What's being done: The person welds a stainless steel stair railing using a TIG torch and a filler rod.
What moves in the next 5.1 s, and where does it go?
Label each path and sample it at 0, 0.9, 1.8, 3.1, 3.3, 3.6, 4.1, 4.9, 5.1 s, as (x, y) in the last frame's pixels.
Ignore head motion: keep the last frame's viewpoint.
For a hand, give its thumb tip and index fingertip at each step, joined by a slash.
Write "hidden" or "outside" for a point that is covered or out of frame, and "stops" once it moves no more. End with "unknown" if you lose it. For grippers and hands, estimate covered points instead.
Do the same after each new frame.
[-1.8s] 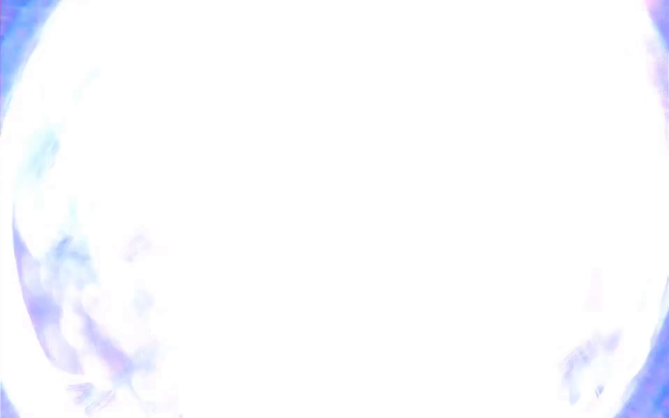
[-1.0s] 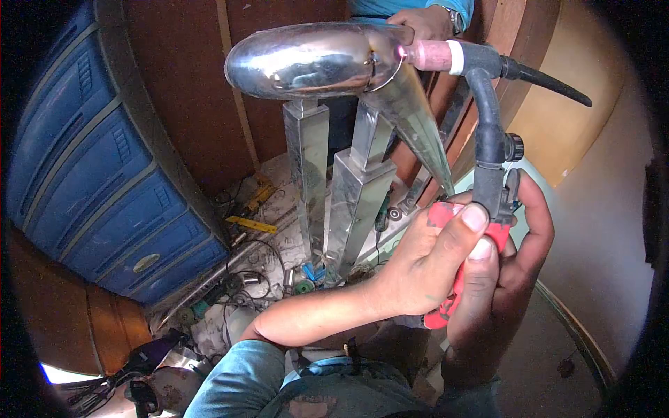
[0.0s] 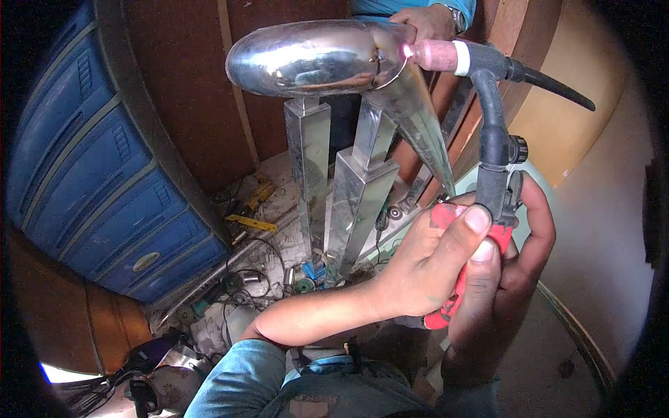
left hand: (481, 200)/(500, 240) (477, 195)/(496, 232) (480, 194)/(492, 232) (477, 196)/(495, 240) (483, 199)/(498, 238) (482, 201)/(492, 239) (483, 201)/(493, 240) (476, 197)/(491, 237) (473, 198)/(486, 240)

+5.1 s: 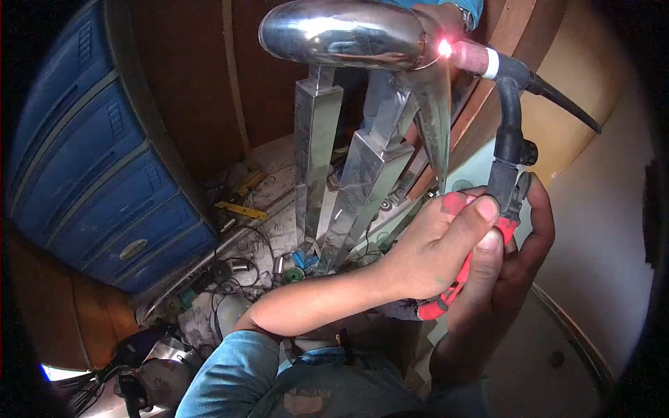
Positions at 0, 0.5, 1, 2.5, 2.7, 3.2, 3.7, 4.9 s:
TIG welding torch with red handle: (505, 170) (506, 174) (504, 177) (502, 176) (502, 178) (502, 182) (500, 191) (500, 208)
left hand: (487, 194)/(493, 233) (487, 198)/(497, 235) (486, 200)/(498, 233) (481, 197)/(494, 235) (487, 205)/(500, 237) (484, 209)/(494, 240) (483, 215)/(491, 245) (480, 231)/(488, 259)
right hand: (498, 228)/(530, 182) (498, 232)/(530, 188) (501, 237)/(528, 187) (495, 235)/(528, 189) (495, 243)/(527, 191) (492, 244)/(524, 195) (488, 257)/(521, 203) (481, 266)/(522, 224)

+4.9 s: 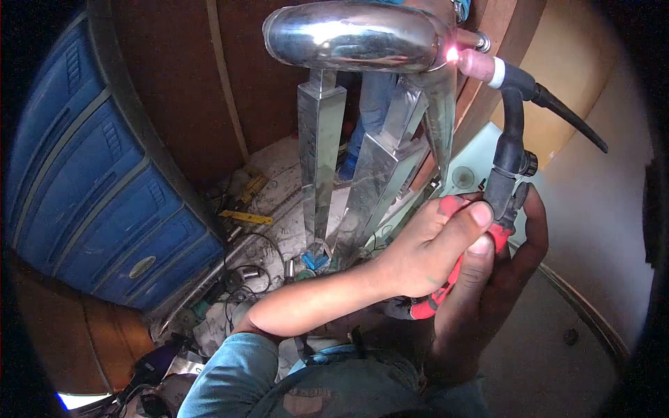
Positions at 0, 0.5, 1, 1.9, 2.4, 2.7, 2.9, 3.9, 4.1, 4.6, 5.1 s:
TIG welding torch with red handle: (502, 178) (502, 178) (500, 178) (497, 182) (500, 184) (504, 188) (506, 191) (511, 197) (510, 196) (506, 194) (503, 191)
left hand: (485, 202)/(496, 232) (484, 205)/(495, 238) (482, 199)/(490, 236) (478, 205)/(487, 238) (478, 204)/(483, 242) (480, 208)/(479, 246) (483, 213)/(478, 250) (485, 218)/(486, 252) (490, 219)/(490, 251) (481, 214)/(477, 256) (482, 216)/(483, 247)
right hand: (490, 237)/(525, 193) (493, 241)/(521, 192) (490, 237)/(520, 191) (483, 240)/(520, 195) (483, 241)/(522, 199) (486, 247)/(525, 204) (486, 249)/(526, 208) (489, 251)/(531, 216) (491, 252)/(531, 216) (479, 248)/(525, 215) (478, 244)/(520, 214)

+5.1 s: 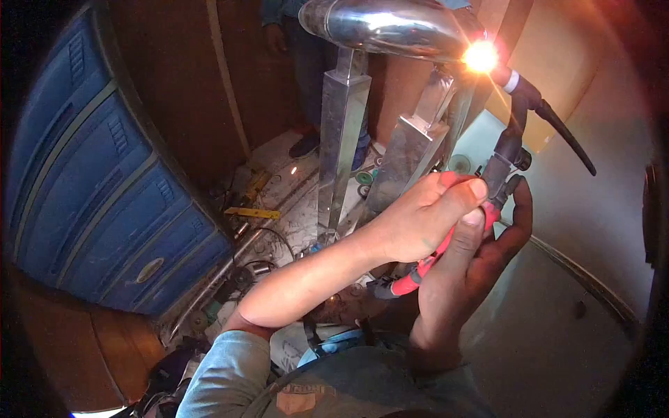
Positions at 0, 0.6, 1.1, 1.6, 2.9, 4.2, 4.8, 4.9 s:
TIG welding torch with red handle: (499, 164) (496, 169) (491, 168) (503, 164) (388, 103) (427, 167) (432, 166) (434, 166)
left hand: (481, 186)/(484, 218) (474, 184)/(472, 226) (422, 183)/(433, 203) (372, 139)/(388, 169) (316, 117)/(346, 133) (357, 157)/(364, 175) (362, 157)/(371, 171) (359, 157)/(371, 173)
right hand: (479, 211)/(516, 185) (471, 214)/(511, 189) (463, 208)/(504, 190) (474, 203)/(512, 184) (356, 112)/(431, 137) (388, 195)/(443, 195) stops

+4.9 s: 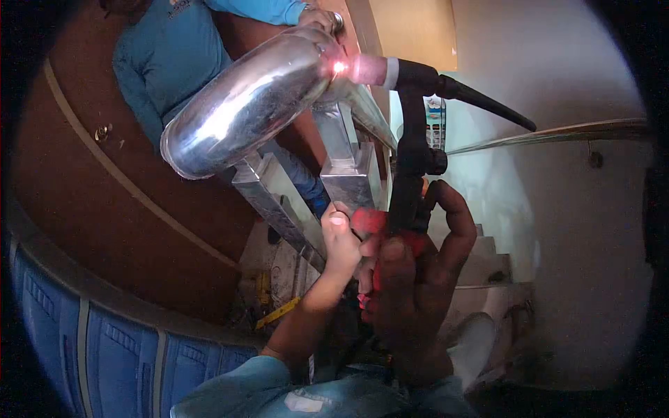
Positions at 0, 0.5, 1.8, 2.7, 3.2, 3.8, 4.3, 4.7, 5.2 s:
TIG welding torch with red handle: (409, 179) (410, 180) (422, 177) (430, 173) (429, 177) (418, 185) (430, 180) (430, 178) (423, 185)
left hand: (336, 216)/(354, 217) (339, 218)/(353, 221) (349, 211)/(359, 214) stops
right hand: (396, 238)/(432, 194) (400, 238)/(439, 190) (414, 231)/(449, 187) (416, 229)/(456, 185) (420, 227)/(455, 185) (405, 240)/(448, 194) (417, 233)/(453, 190) (412, 231)/(456, 189) (409, 241)/(454, 195)

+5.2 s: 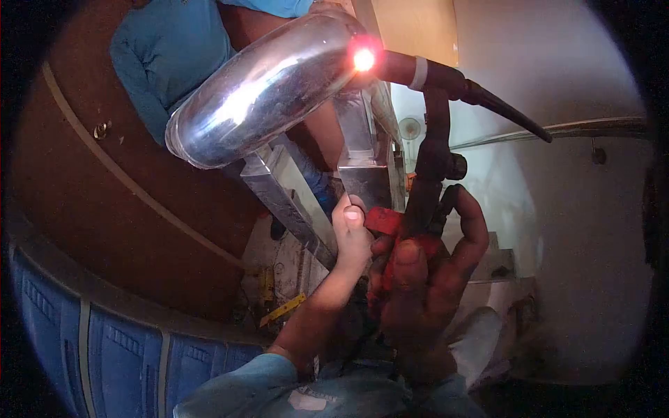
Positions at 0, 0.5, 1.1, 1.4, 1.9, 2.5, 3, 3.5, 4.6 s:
TIG welding torch with red handle: (426, 184) (431, 183) (429, 188) (429, 188) (426, 190) (423, 192) (420, 198) (418, 200) hidden
right hand: (412, 242)/(457, 194) (410, 239)/(458, 193) (410, 244)/(458, 199) (412, 247)/(459, 198) (411, 241)/(459, 198) (401, 251)/(454, 203) (396, 256)/(453, 208) (393, 255)/(450, 211) (378, 255)/(445, 213)

